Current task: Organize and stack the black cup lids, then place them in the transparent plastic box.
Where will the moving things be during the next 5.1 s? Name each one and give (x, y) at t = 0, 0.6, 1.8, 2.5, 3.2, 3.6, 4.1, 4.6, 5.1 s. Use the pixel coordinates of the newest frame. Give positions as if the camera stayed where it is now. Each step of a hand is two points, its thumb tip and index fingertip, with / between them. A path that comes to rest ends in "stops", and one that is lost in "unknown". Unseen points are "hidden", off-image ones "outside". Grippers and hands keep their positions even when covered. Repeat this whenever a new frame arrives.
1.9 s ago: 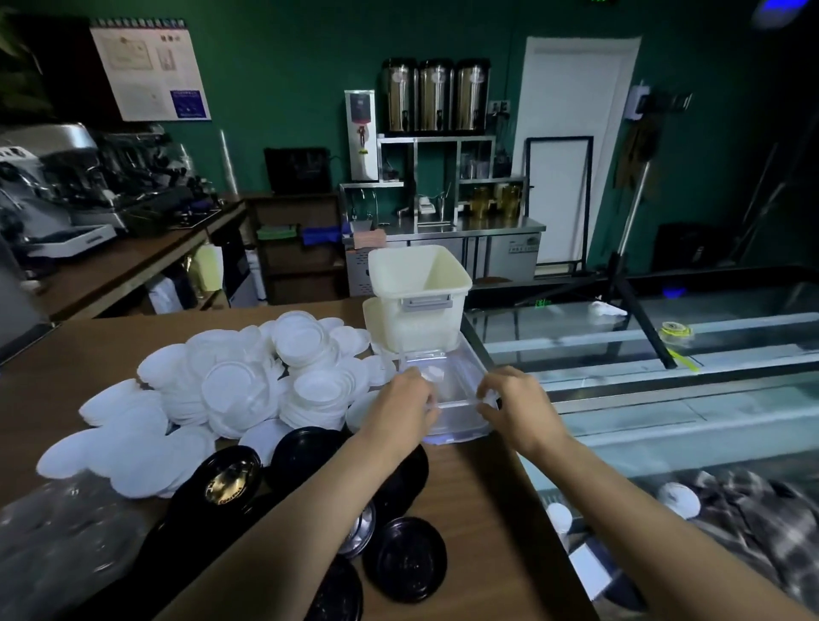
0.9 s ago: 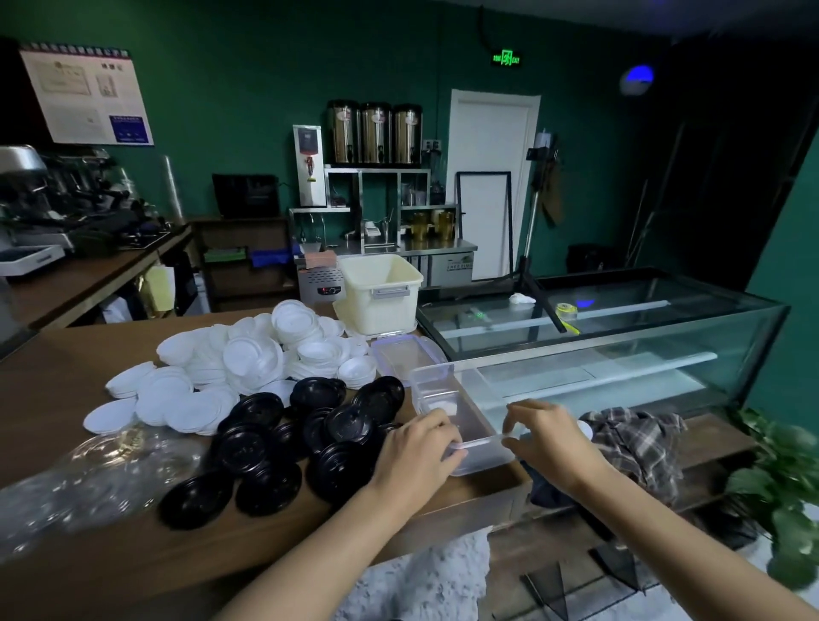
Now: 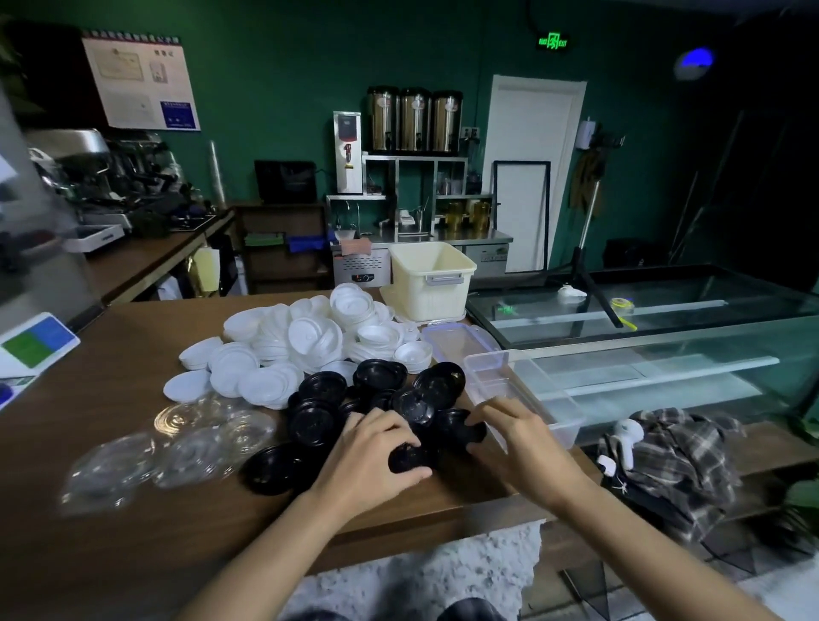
stack of black cup lids: (450, 431) (425, 455) (436, 439) (415, 433) (386, 436) (382, 440) (380, 426) (387, 420) (384, 428)
black cup lid: (404, 456) (373, 448) (377, 438) (383, 428) hidden hidden hidden hidden hidden
black cup lid: hidden hidden hidden hidden hidden hidden (340, 465) (343, 435) (373, 433)
left hand: (433, 468)/(421, 446) (394, 460)/(388, 452) (381, 447)/(385, 442) (367, 433)/(370, 409) (370, 419)/(355, 431) (367, 421)/(367, 416) (353, 490)/(348, 479) (329, 455)/(331, 434) (360, 437)/(352, 416)
right hand: (473, 448)/(471, 427) (403, 457)/(402, 447) (438, 438)/(446, 416) (412, 436)/(415, 414) (391, 431)/(401, 415) (389, 433)/(390, 406) (383, 422)/(388, 404) (392, 422)/(391, 401) (389, 415)/(391, 403)

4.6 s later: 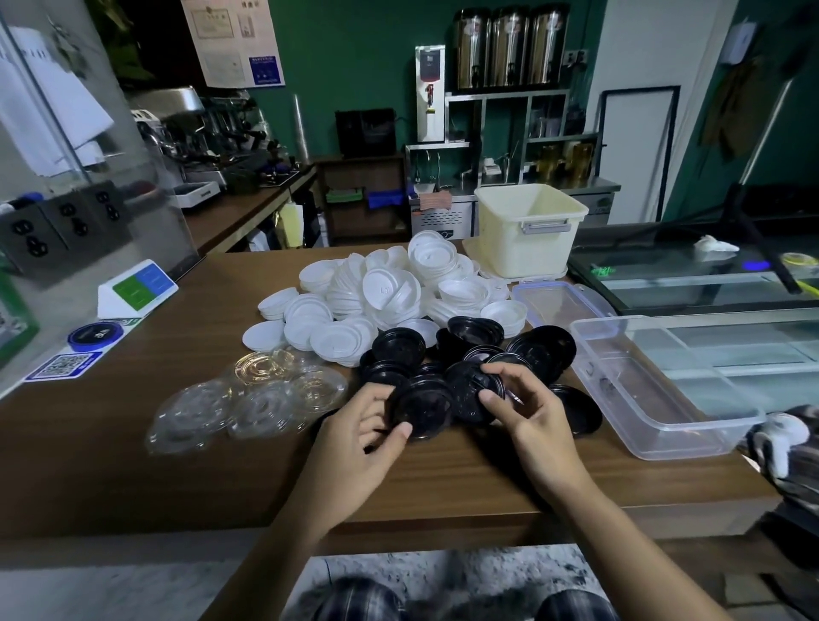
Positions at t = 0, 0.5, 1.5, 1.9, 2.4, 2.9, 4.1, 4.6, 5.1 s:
stack of black cup lids: (473, 393) (470, 404) (466, 404) (466, 406) (470, 399) (459, 414) (468, 402) (471, 404) (459, 407)
black cup lid: (421, 407) (456, 408) hidden hidden hidden hidden hidden hidden hidden
black cup lid: (386, 382) (386, 382) (386, 382) (384, 387) (441, 396) hidden hidden hidden hidden
black cup lid: hidden hidden hidden hidden hidden hidden (405, 369) (448, 402) hidden
left hand: (404, 429)/(407, 405) (441, 411)/(431, 385) (430, 418)/(421, 389) (393, 420)/(386, 411) (419, 402)/(416, 369) (441, 401)/(434, 383) (401, 398)/(406, 369) (431, 412)/(434, 385) (439, 401)/(428, 377)
right hand: (480, 396)/(480, 372) (478, 389)/(479, 373) (473, 398)/(472, 370) (471, 401)/(470, 378) (481, 394)/(476, 370) (474, 400)/(469, 370) (469, 404)/(472, 377) (486, 374)/(467, 372) (474, 398)/(464, 367)

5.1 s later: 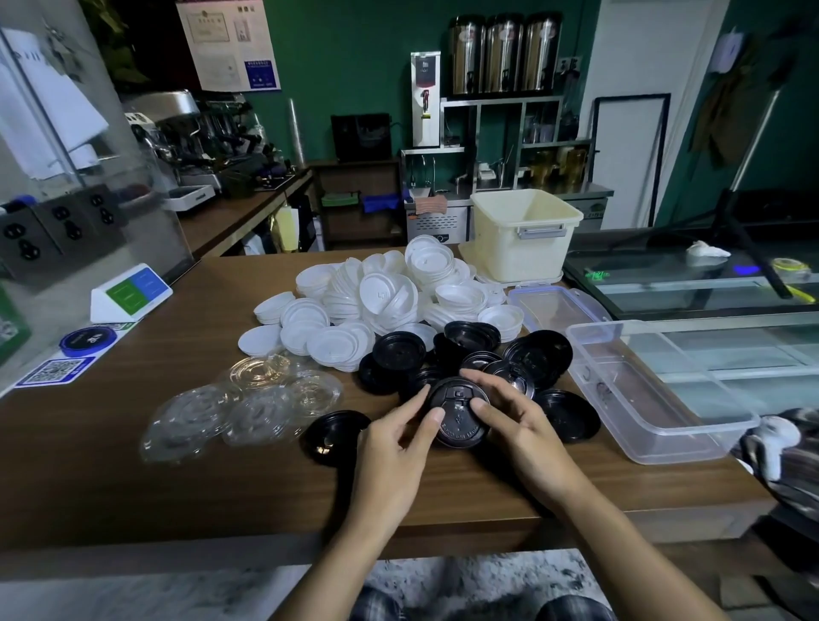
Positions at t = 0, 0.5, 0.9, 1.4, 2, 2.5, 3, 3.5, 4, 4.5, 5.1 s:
black cup lid: (337, 438) (340, 445) (357, 441) (390, 420) (442, 412) hidden hidden hidden hidden hidden hidden
black cup lid: hidden hidden hidden hidden hidden hidden hidden (385, 428) (426, 416) hidden hidden
left hand: (437, 406)/(426, 382) (382, 461)/(368, 424) (372, 449)/(371, 432) (404, 420)/(399, 410) (437, 394)/(431, 368) (454, 406)/(460, 382) (452, 405)/(446, 382) (401, 449)/(402, 422) (412, 407)/(419, 372) (443, 398)/(438, 374) (432, 401)/(429, 383)
right hand: (473, 402)/(462, 372) (460, 412)/(453, 388) (459, 421)/(455, 390) (461, 413)/(459, 382) (463, 406)/(458, 381) (464, 410)/(460, 377) (464, 415)/(465, 375) (467, 409)/(469, 377) (469, 412)/(466, 371) (466, 406)/(462, 372) (453, 423)/(452, 379)

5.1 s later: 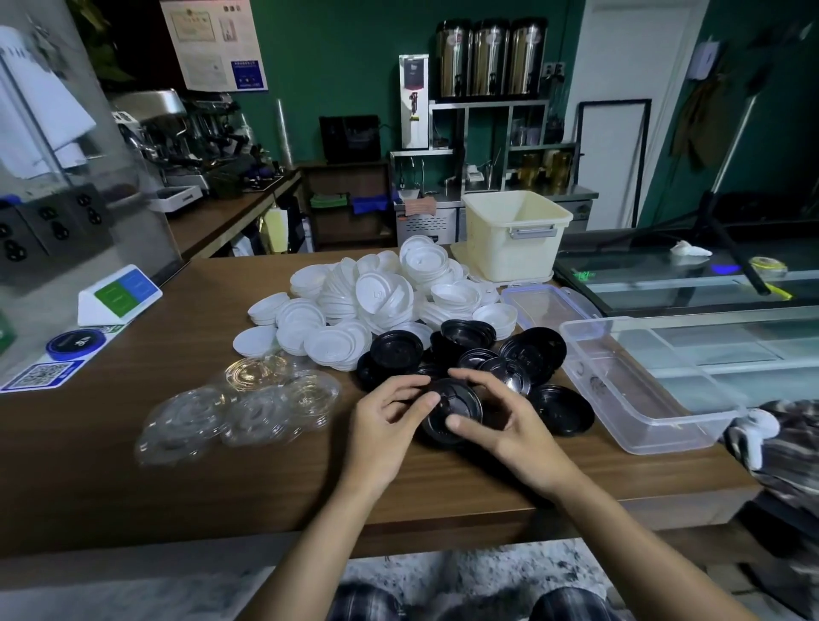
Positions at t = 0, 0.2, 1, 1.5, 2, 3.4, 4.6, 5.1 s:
stack of black cup lids: (449, 412) (456, 408) (473, 399) (470, 404) (466, 405) (460, 410) (477, 396) (473, 399)
black cup lid: (397, 350) (397, 350) (399, 352) (437, 399) (449, 399) hidden hidden hidden
black cup lid: hidden hidden hidden hidden hidden hidden (428, 380) (463, 397)
left hand: (432, 397)/(428, 380) (428, 389)/(426, 377) (398, 371)/(393, 356) (412, 393)/(417, 362) (447, 408)/(421, 376) (454, 418)/(442, 375) (407, 385)/(403, 353) (450, 408)/(437, 391)
right hand: (453, 418)/(452, 375) (455, 421)/(456, 373) (465, 411)/(470, 368) (474, 398)/(465, 368) (470, 403)/(465, 379) (468, 410)/(462, 372) (475, 400)/(476, 367) (478, 397)/(473, 368)

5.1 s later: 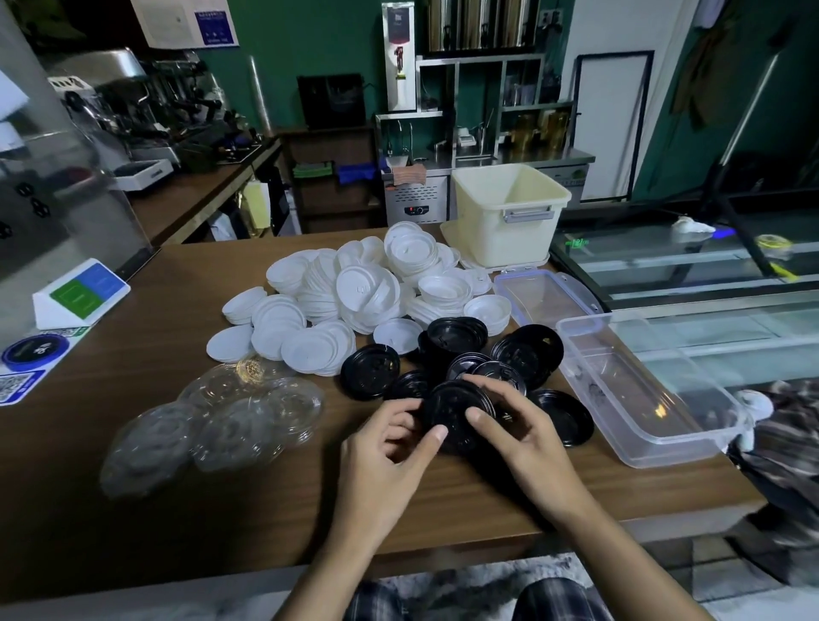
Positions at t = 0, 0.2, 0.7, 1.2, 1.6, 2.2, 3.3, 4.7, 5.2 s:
stack of black cup lids: (463, 417) (456, 422) (469, 421) (468, 422) (454, 414) (434, 415) (443, 420) stops
black cup lid: (411, 389) (411, 389) (411, 389) (407, 405) (392, 393) (425, 415) hidden hidden hidden
black cup lid: (370, 371) (370, 371) (370, 371) (370, 371) (370, 371) (370, 371) (363, 370) (436, 418) hidden
left hand: (439, 427)/(425, 408) (431, 424)/(420, 410) (416, 420)/(426, 397) (407, 422)/(408, 391) (384, 408)/(368, 376) (425, 425)/(398, 414) (374, 399)/(385, 373) (416, 415)/(413, 393) (408, 401)/(408, 387)
right hand: (469, 415)/(464, 382) (467, 418)/(462, 383) (471, 415)/(470, 384) (469, 416)/(472, 389) (453, 409)/(455, 383) (453, 399)/(446, 384) (447, 413)/(449, 387) (447, 413)/(447, 376) (449, 412)/(452, 385)

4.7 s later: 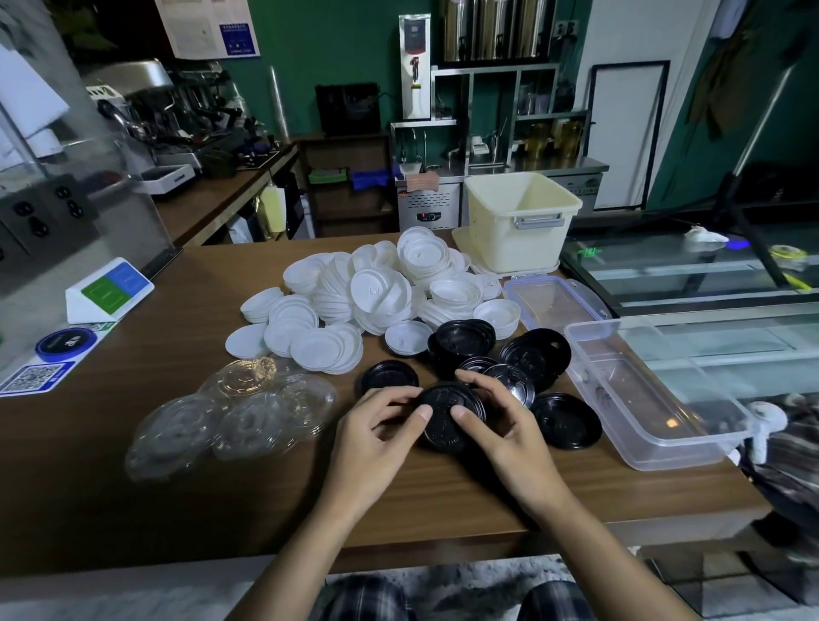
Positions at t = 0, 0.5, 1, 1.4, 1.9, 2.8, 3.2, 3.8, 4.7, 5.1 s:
stack of black cup lids: (450, 416) (455, 417) (455, 415) (454, 412) (451, 407) (445, 420) (449, 428) (472, 437) (501, 422) (503, 419)
black cup lid: (388, 380) (388, 380) (393, 386) (402, 367) (440, 400) hidden hidden hidden hidden hidden
left hand: (425, 411)/(423, 390) (418, 398)/(418, 385) (399, 410)/(407, 387) (384, 374)/(377, 343) (426, 411)/(422, 377) (433, 417)/(424, 392) (442, 427)/(425, 403) (475, 422)/(466, 394) (430, 430)/(432, 406) (419, 432)/(419, 430)
right hand: (455, 410)/(456, 375) (457, 410)/(461, 383) (457, 418)/(460, 386) (455, 413)/(457, 378) (463, 401)/(457, 377) (455, 412)/(444, 372) (459, 422)/(455, 375) (490, 428)/(480, 388) (502, 437)/(507, 390) (495, 430)/(506, 391)

